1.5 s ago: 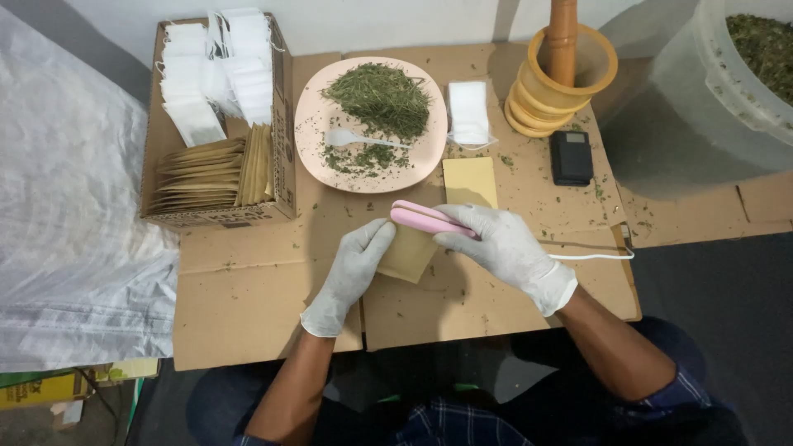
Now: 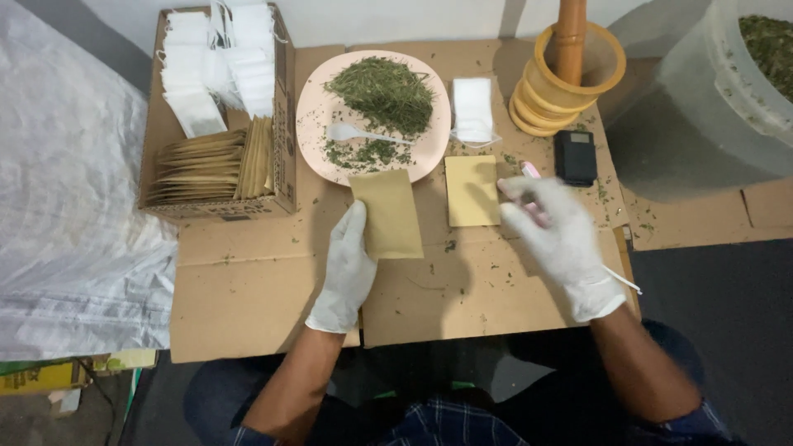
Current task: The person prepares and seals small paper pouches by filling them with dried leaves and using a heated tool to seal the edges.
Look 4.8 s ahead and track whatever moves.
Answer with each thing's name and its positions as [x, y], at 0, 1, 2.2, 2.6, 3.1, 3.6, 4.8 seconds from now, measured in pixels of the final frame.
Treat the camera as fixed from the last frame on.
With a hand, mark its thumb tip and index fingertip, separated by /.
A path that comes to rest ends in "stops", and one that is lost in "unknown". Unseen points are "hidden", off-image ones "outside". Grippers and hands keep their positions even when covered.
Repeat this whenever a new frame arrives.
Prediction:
brown paper pouch: [387, 214] [413, 225] [201, 96] [211, 126] [213, 130] stops
left hand: [358, 202]/[391, 201] [398, 222]/[406, 201] [161, 85]/[163, 87] [178, 115]/[175, 123] [188, 131]/[187, 129] [154, 90]/[156, 88] [214, 124]/[187, 59]
right hand: [494, 208]/[502, 183] [431, 225]/[433, 216] [498, 222]/[497, 206] [477, 242]/[475, 221] [464, 218]/[465, 193] [473, 211]/[471, 189] [470, 213]/[468, 191]

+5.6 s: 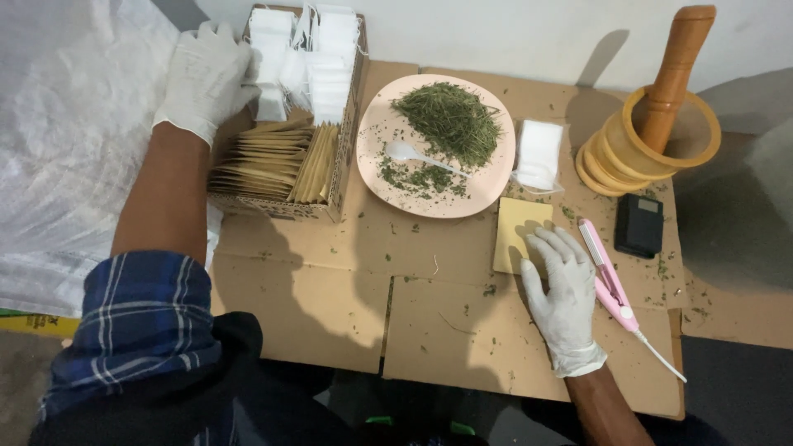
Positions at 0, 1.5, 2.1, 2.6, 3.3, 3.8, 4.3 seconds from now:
white tea bag: [269, 102] [359, 119] [503, 271] [533, 283] [510, 319] [511, 310] [504, 304]
left hand: [255, 88]/[236, 67] [312, 77]/[320, 14] [503, 248]/[498, 232] [495, 293]/[493, 257] [499, 297]/[503, 294] [483, 285]/[487, 277] [459, 270]/[463, 262]
right hand: [526, 260]/[530, 237] [533, 265]/[538, 243] [472, 285]/[503, 240] [513, 277]/[510, 267] [515, 287]/[514, 281] [515, 292]/[516, 284] [560, 271]/[578, 240]

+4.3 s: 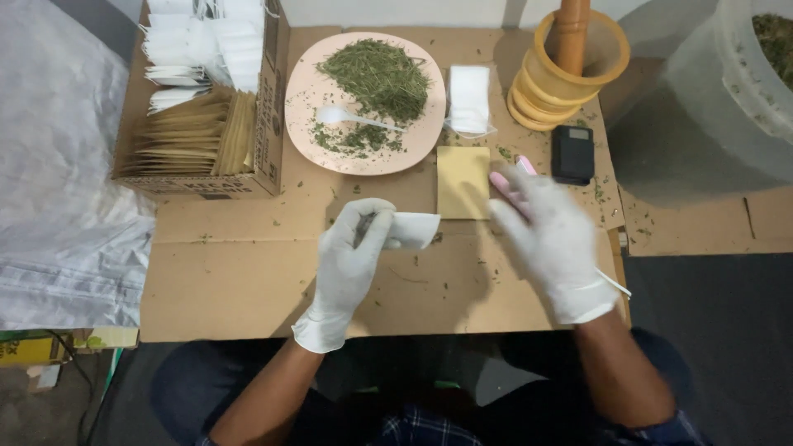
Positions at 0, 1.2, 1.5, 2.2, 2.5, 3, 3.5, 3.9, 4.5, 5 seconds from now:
pink heat sealer: [527, 196] [477, 242] [456, 248] [459, 255] [457, 254] [451, 258] [450, 259] [455, 254] stops
white tea bag: [411, 229] [408, 231] [428, 238] [436, 244] [434, 244] [431, 254] [430, 250] [433, 249] [436, 242] [435, 241]
left hand: [386, 215]/[391, 208] [383, 217]/[393, 207] [402, 232]/[415, 222] [415, 238]/[426, 228] [415, 233]/[425, 227] [411, 227]/[427, 234] [409, 225]/[426, 238] [401, 224]/[427, 203] [432, 262]/[429, 207] [442, 271]/[439, 223]
right hand: [486, 203]/[499, 169] [466, 268]/[466, 218] [449, 268]/[448, 227] [450, 268]/[447, 237] [450, 267]/[447, 238] [450, 269]/[444, 242] [447, 272]/[442, 243] [452, 268]/[450, 236] stops

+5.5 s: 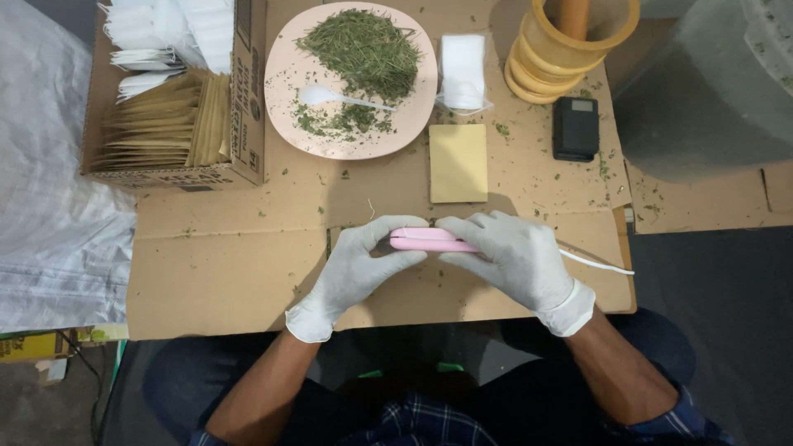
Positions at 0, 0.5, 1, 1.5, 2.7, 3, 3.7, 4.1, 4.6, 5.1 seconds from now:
pink heat sealer: [446, 242] [446, 244] [446, 243] [447, 242] [448, 243] [447, 243] [446, 244] [455, 226] stops
left hand: [426, 256]/[424, 223] [428, 260]/[425, 226] [427, 257]/[424, 225] [427, 257]/[424, 226] [428, 257]/[429, 228] [429, 257]/[430, 230] [426, 257]/[428, 230] [436, 240]/[438, 211] stops
right hand: [444, 250]/[443, 230] [444, 255]/[442, 231] [445, 256]/[442, 230] [444, 256]/[442, 230] [444, 256]/[444, 233] [444, 256]/[446, 233] [443, 255]/[445, 234] [450, 238]/[454, 216] stops

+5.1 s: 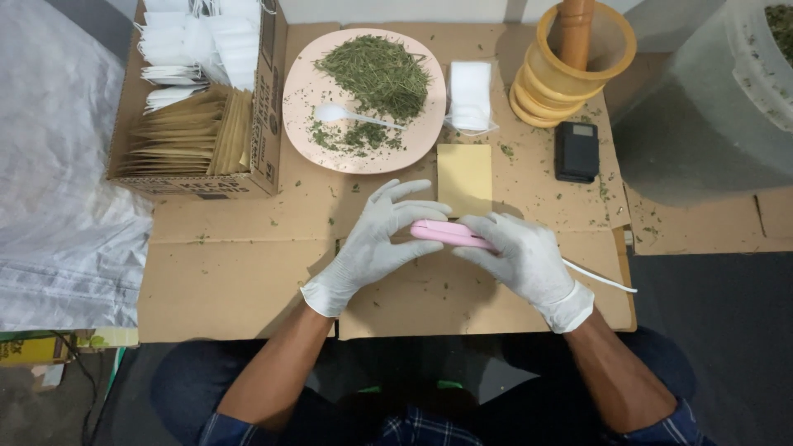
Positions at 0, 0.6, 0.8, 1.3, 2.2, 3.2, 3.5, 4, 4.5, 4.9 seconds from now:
pink heat sealer: [463, 235] [460, 251] [460, 253] [459, 257] [387, 298] [531, 216] [507, 237] stops
white tea bag: hidden hidden hidden hidden [414, 216] [361, 188] [363, 187] [366, 189] [359, 191] [401, 237]
brown paper pouch: [465, 178] [465, 178] [465, 178] [465, 178] [465, 178] [465, 178] [465, 178] [464, 182] [491, 163] [447, 200]
left hand: [447, 248]/[449, 218] [444, 249]/[447, 220] [443, 250]/[448, 221] [444, 251]/[442, 206] [404, 220]/[407, 214] [351, 194]/[352, 188] [350, 194]/[350, 187] [359, 195]/[360, 189] [350, 197]/[354, 189] [382, 239]/[384, 233]
right hand: [459, 249]/[461, 226] [457, 252]/[460, 227] [457, 253]/[461, 230] [458, 251]/[460, 226] [454, 251]/[455, 203] [537, 224]/[567, 188] [472, 231]/[478, 199] [470, 212]/[469, 201] [516, 168]/[519, 152] [467, 191]/[448, 170]

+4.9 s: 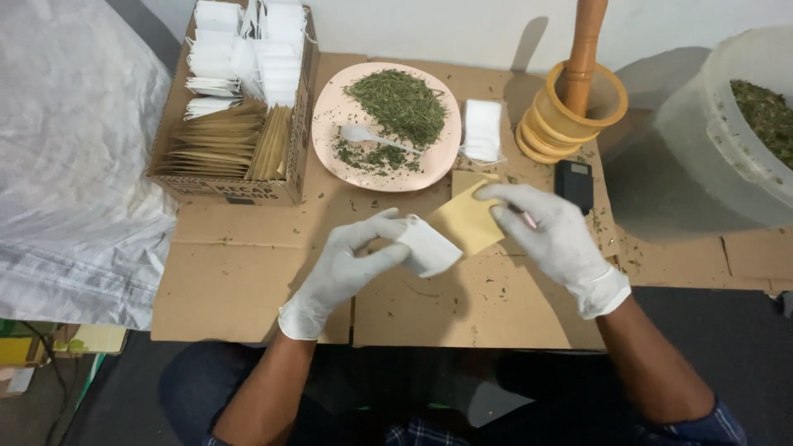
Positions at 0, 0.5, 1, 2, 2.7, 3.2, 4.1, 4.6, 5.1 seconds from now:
white tea bag: [429, 247] [438, 255] [437, 255] [495, 202] [452, 246] [424, 273] [430, 277] hidden hidden
brown paper pouch: [468, 218] [409, 273] [410, 271] [399, 244] [408, 231] [399, 245] [410, 254] [419, 265] [419, 261]
left hand: [411, 248]/[414, 243] [418, 258]/[423, 256] [423, 258]/[425, 254] [396, 234]/[400, 247] [383, 226]/[373, 239] [401, 228]/[396, 236] [404, 241]/[398, 251] [414, 254]/[404, 259] [437, 292]/[442, 217]
right hand: [488, 210]/[473, 190] [444, 233]/[429, 220] [433, 262]/[412, 224] [505, 200]/[499, 191] [435, 239]/[440, 240] [410, 246]/[421, 243] [417, 257]/[423, 245] [425, 265]/[439, 257] [425, 262]/[447, 261]

